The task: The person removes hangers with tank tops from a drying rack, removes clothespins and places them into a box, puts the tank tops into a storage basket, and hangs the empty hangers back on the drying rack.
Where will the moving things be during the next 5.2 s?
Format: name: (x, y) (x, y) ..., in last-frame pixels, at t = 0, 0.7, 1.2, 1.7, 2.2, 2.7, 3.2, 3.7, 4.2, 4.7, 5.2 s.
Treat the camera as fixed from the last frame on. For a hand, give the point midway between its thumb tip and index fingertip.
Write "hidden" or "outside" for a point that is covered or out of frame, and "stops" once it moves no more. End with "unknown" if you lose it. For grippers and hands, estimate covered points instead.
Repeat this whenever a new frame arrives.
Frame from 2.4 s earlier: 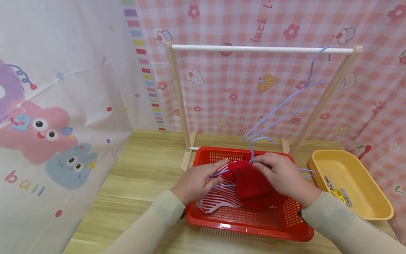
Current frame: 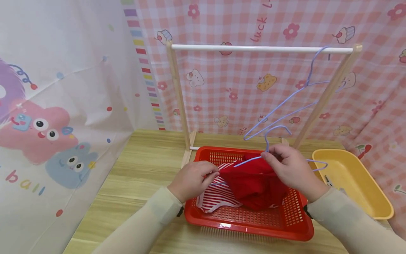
light blue wire hanger: (266, 154) (273, 150) (279, 147) (286, 144) (292, 141) (303, 134) (305, 134) (313, 138) (321, 141) (316, 139) (307, 134)
left hand: (218, 172) (213, 176) (208, 178) (205, 181) (204, 183) (202, 185) (201, 192) (192, 195) (198, 189) (205, 179) (209, 181)
right hand: (259, 155) (267, 149) (274, 146) (281, 141) (286, 137) (299, 130) (300, 132) (308, 135) (317, 136) (313, 135) (303, 129)

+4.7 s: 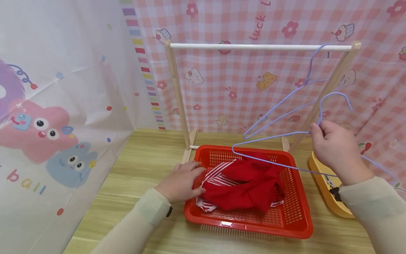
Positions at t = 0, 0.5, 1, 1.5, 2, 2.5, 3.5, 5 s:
light blue wire hanger: (315, 138) (306, 133) (289, 121) (269, 109) (252, 97) (234, 91) (240, 84) (253, 87)
right hand: (312, 133) (302, 127) (284, 116) (265, 104) (246, 89) (229, 85) (234, 74) (246, 78)

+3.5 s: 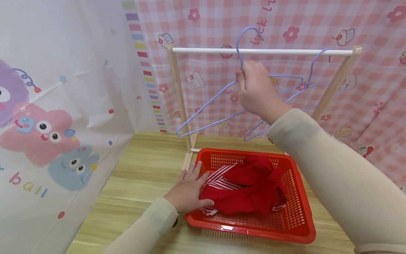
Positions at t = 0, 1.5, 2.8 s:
light blue wire hanger: (242, 87) (255, 90) (255, 91)
right hand: (236, 78) (247, 81) (251, 85)

